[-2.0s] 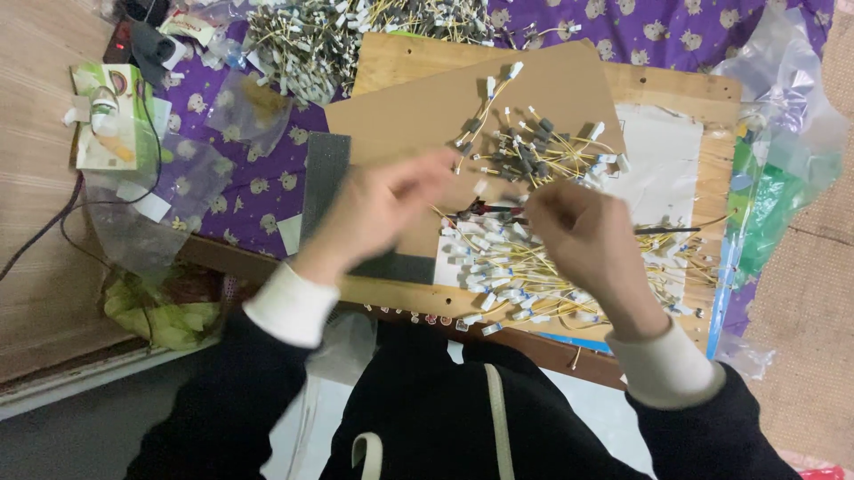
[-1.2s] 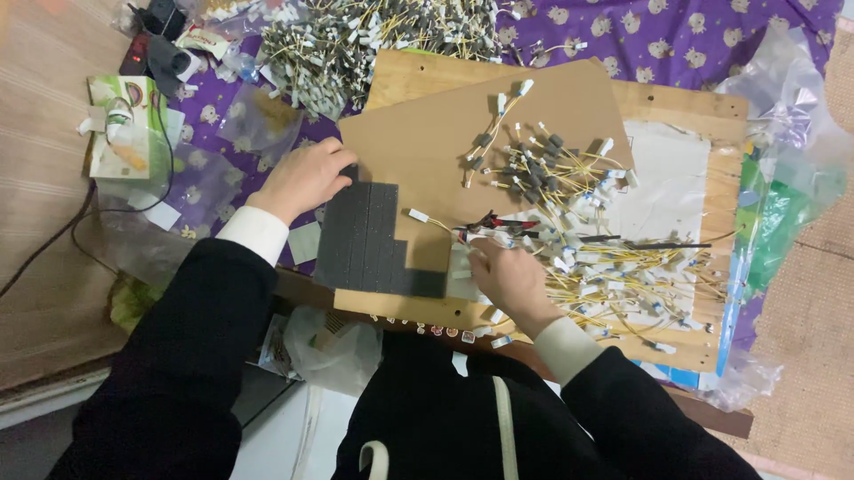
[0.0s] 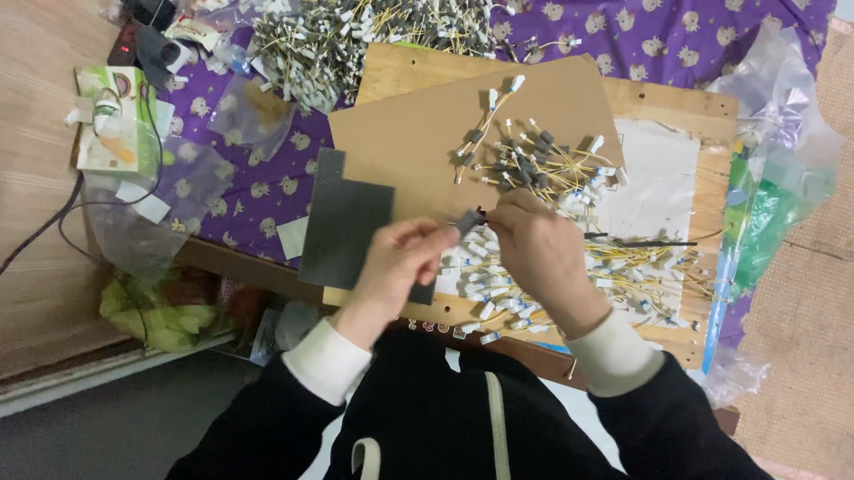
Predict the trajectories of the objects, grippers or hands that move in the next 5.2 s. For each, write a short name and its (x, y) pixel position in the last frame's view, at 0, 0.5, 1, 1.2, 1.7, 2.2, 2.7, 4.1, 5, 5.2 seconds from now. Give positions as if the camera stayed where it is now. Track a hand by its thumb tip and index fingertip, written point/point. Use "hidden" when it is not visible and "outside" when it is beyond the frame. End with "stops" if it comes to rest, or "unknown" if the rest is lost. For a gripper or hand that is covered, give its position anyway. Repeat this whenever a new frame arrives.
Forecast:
yellow wire with white connectors: (491, 213) (506, 216) (505, 218) (516, 210) (513, 235) (512, 246) (514, 199) hidden hidden hidden
small dark foam strip: (467, 223) (496, 232) (497, 225) (503, 211) (504, 238) (510, 245) hidden hidden hidden hidden
small dark foam strip: hidden hidden hidden hidden hidden hidden hidden (383, 167) (498, 224) (499, 222)
left hand: (455, 235)/(452, 244) (493, 241)/(487, 246) (509, 222)/(502, 247) (488, 222)/(513, 255) (511, 252)/(509, 207) (514, 271)/(512, 199) (445, 194)/(441, 176) (390, 167)/(367, 167) (499, 230)/(489, 237) (506, 226)/(487, 232)
right hand: (491, 222)/(490, 221) (516, 228)/(505, 210) (522, 230)/(513, 218) (519, 207)/(520, 200) (524, 240)/(522, 241) (530, 254)/(523, 259) (520, 211)/(508, 213) (500, 211)/(493, 211) (522, 226)/(514, 217) (526, 226)/(519, 218)

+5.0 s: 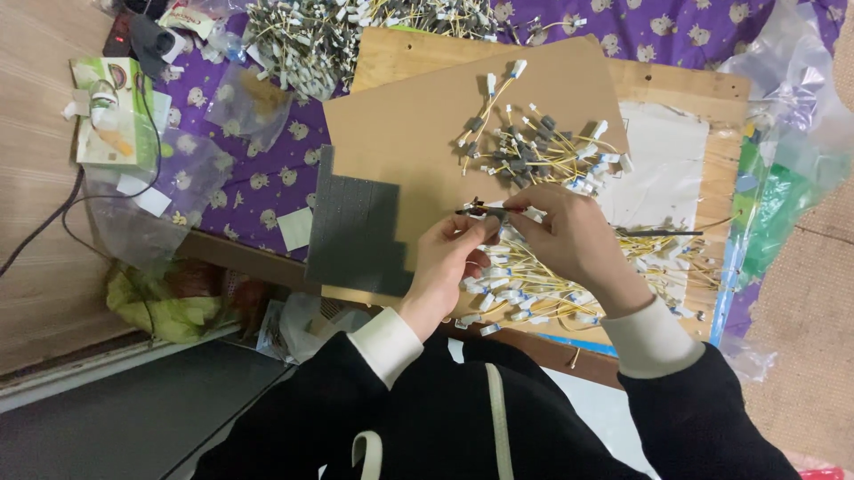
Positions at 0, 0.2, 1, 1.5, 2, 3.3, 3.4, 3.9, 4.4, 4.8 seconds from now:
yellow wire with white connectors: (502, 209) (502, 209) (511, 222) (505, 228) (512, 187) hidden hidden hidden hidden hidden
small dark foam strip: (492, 216) (494, 214) (504, 224) (502, 228) (503, 183) hidden hidden hidden hidden hidden
yellow wire with white connectors: hidden hidden hidden hidden hidden hidden (536, 253) (494, 206) (501, 206) (506, 207)
small dark foam strip: hidden hidden hidden hidden hidden (326, 141) (334, 147) (433, 209) (493, 215) (498, 211)
left hand: (494, 222)/(484, 229) (500, 219)/(482, 224) (514, 238)/(483, 170) (502, 252)/(492, 168) (424, 198)/(418, 135) (331, 154)/(314, 142) (336, 153)/(321, 146) (431, 225)/(420, 214) (498, 226)/(486, 228) (510, 219)/(496, 231)
right hand: (516, 218)/(509, 209) (520, 219)/(513, 210) (525, 225)/(522, 224) (525, 238)/(520, 244) (525, 195)/(515, 193) (562, 292)/(547, 269) (549, 269)/(542, 256) (517, 214)/(500, 203) (518, 215)/(506, 200) (525, 217)/(515, 207)

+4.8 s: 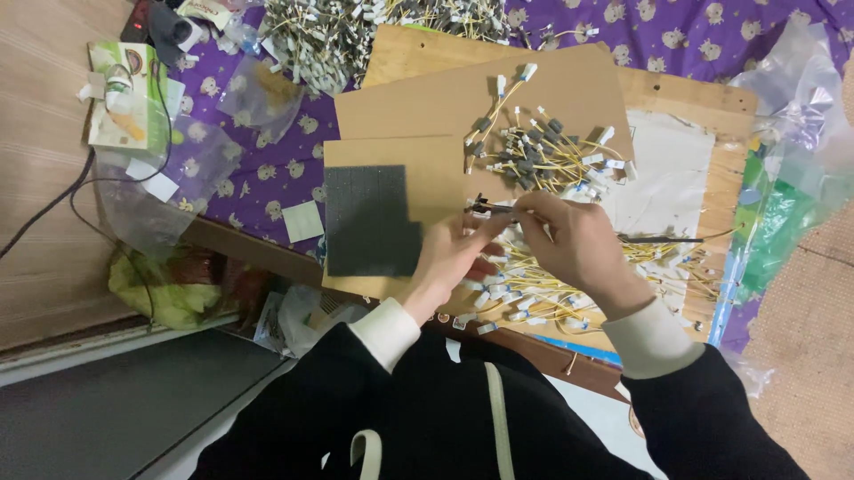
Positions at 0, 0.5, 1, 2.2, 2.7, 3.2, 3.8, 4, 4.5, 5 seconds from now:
yellow wire with white connectors: (508, 208) (510, 226) (534, 246) (510, 254) hidden hidden hidden hidden hidden hidden
small dark foam strip: (500, 211) (501, 219) (525, 243) hidden hidden hidden hidden hidden hidden hidden
yellow wire with white connectors: hidden hidden hidden hidden hidden hidden (546, 229) (506, 202) stops
small dark foam strip: hidden hidden hidden hidden hidden (382, 186) (391, 156) (403, 157) (490, 223) (496, 215)
left hand: (511, 219)/(497, 231) (457, 181)/(505, 208) (523, 261)/(518, 206) (495, 275)/(519, 264) (385, 204)/(402, 173) (392, 205)/(374, 180) (391, 173)/(376, 159) (401, 177)/(387, 166) (484, 239)/(476, 237) (495, 223)/(484, 226)
right hand: (526, 218)/(517, 208) (525, 232)/(516, 233) (548, 256)/(543, 255) (509, 263)/(499, 273) (511, 259)/(504, 252) (510, 250)/(513, 244) (538, 259)/(550, 229) (516, 216)/(506, 209) (518, 210)/(498, 185) (518, 216)/(502, 178)

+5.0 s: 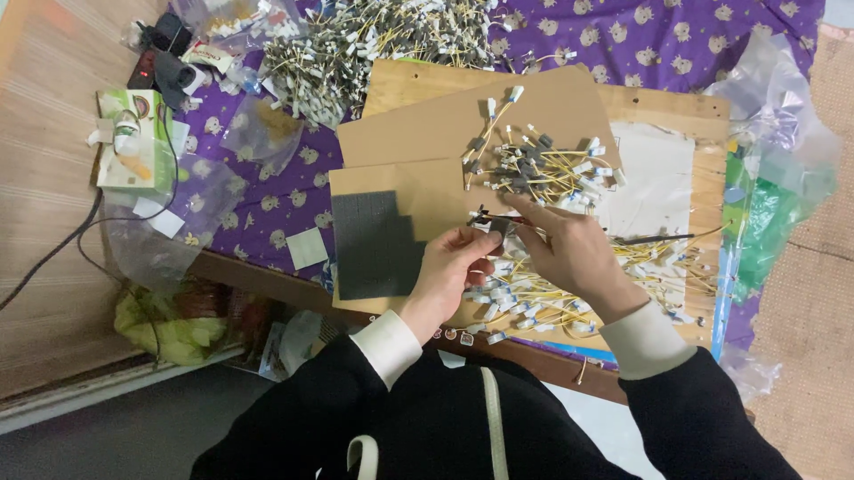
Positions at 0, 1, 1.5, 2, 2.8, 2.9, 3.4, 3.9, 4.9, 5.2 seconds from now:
yellow wire with white connectors: (508, 219) (527, 232) (517, 232) (501, 227) hidden hidden hidden hidden hidden hidden
small dark foam strip: (499, 229) (517, 232) (509, 228) (500, 227) hidden hidden hidden hidden hidden hidden
yellow wire with white connectors: hidden hidden hidden hidden hidden (499, 246) (518, 257) (506, 217) (507, 216) (513, 205)
small dark foam strip: hidden hidden hidden hidden (382, 210) (380, 207) (383, 187) (432, 204) (500, 223) (504, 204)
left hand: (499, 237)/(489, 241) (507, 226)/(522, 212) (475, 193)/(503, 185) (488, 231)/(496, 186) (390, 228)/(376, 203) (391, 222)/(372, 199) (399, 194)/(370, 185) (435, 211)/(411, 206) (507, 219)/(495, 234) (477, 204)/(513, 225)
right hand: (521, 229)/(502, 195) (538, 230)/(528, 231) (536, 233)/(528, 237) (518, 231)/(507, 245) (490, 272)/(493, 272) (508, 257)/(499, 252) (531, 264)/(516, 249) (506, 224)/(505, 212) (523, 227)/(512, 215) (522, 213)/(515, 206)

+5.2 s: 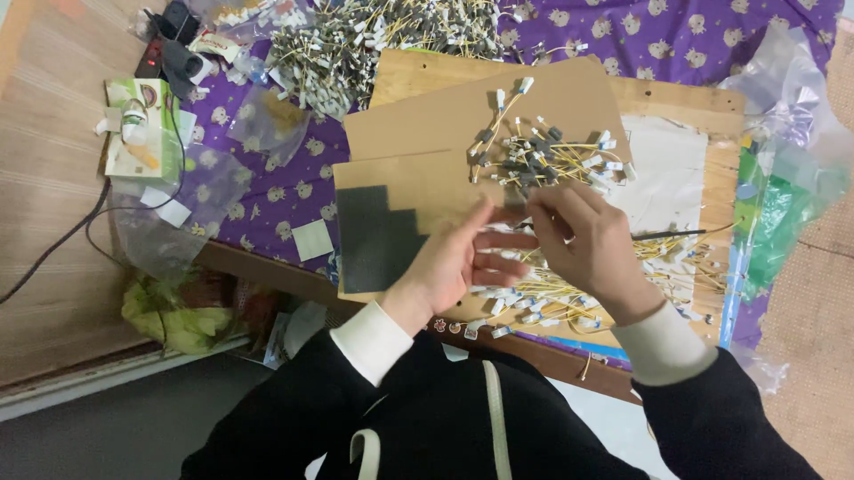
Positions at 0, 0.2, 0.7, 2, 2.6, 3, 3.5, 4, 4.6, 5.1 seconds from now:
yellow wire with white connectors: (523, 199) (525, 220) (521, 218) hidden hidden hidden hidden hidden hidden hidden
small dark foam strip: (514, 197) (520, 219) (516, 215) hidden hidden hidden hidden hidden hidden hidden
yellow wire with white connectors: hidden hidden hidden hidden (502, 207) (513, 210) (513, 210) (512, 210) (521, 219) (518, 221)
small dark foam strip: hidden hidden hidden (374, 206) (393, 194) (508, 236) (504, 220) (505, 218) (513, 201) (511, 218)
left hand: (487, 197)/(522, 219) (488, 175)/(528, 204) (477, 180)/(506, 171) (380, 218)/(368, 203) (407, 202)/(380, 192) (500, 250)/(491, 247) (506, 228)/(494, 234) (512, 219)/(495, 231) (478, 181)/(518, 207) (499, 214)/(505, 192)
right hand: (531, 207)/(525, 199) (542, 220)/(529, 216) (537, 223)/(528, 222) (544, 265)/(542, 274) (509, 210)/(501, 207) (525, 222)/(520, 209) (526, 220)/(520, 208) (528, 220)/(521, 209) (529, 225)/(528, 224) (535, 228)/(527, 227)

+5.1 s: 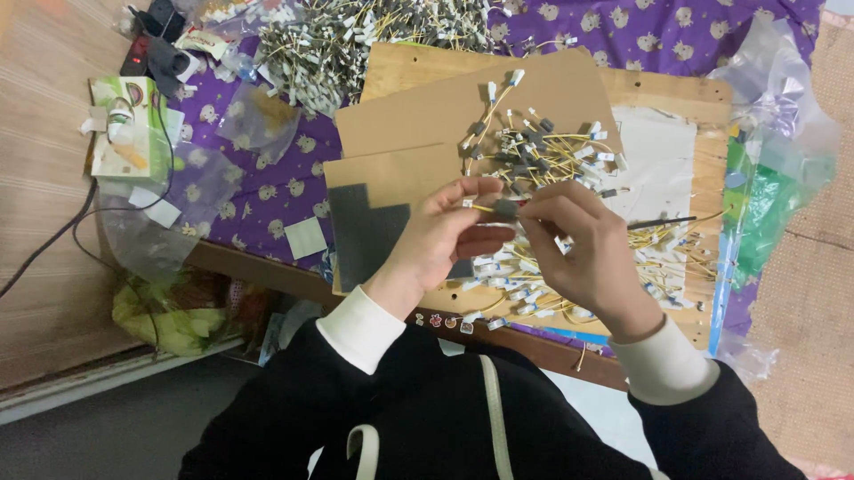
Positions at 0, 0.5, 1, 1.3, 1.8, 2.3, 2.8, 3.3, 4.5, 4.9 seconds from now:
yellow wire with white connectors: (512, 211) (507, 221) (508, 191) hidden hidden hidden hidden hidden hidden hidden
small dark foam strip: (506, 208) (504, 220) (504, 189) hidden hidden hidden hidden hidden hidden hidden
yellow wire with white connectors: hidden hidden hidden hidden hidden (536, 227) (504, 200) (509, 202) (514, 208) (518, 213)
small dark foam strip: hidden hidden hidden hidden (354, 208) (377, 172) (439, 196) (504, 213) stops
left hand: (493, 205)/(499, 183) (504, 239)/(503, 168) (451, 186)/(460, 163) (359, 216)/(366, 184) (362, 217)/(344, 205) (383, 182)/(360, 177) (438, 206)/(424, 197) (504, 225)/(493, 230) (514, 225)/(506, 181) (495, 216)/(505, 172)
right hand: (530, 217)/(522, 217) (526, 234)/(521, 238) (521, 199)/(513, 209) (512, 238)/(510, 236) (496, 246)/(505, 248) (536, 260)/(534, 229) (522, 206)/(501, 198) (529, 215)/(511, 180) (529, 215)/(527, 213) (525, 222)/(527, 220)

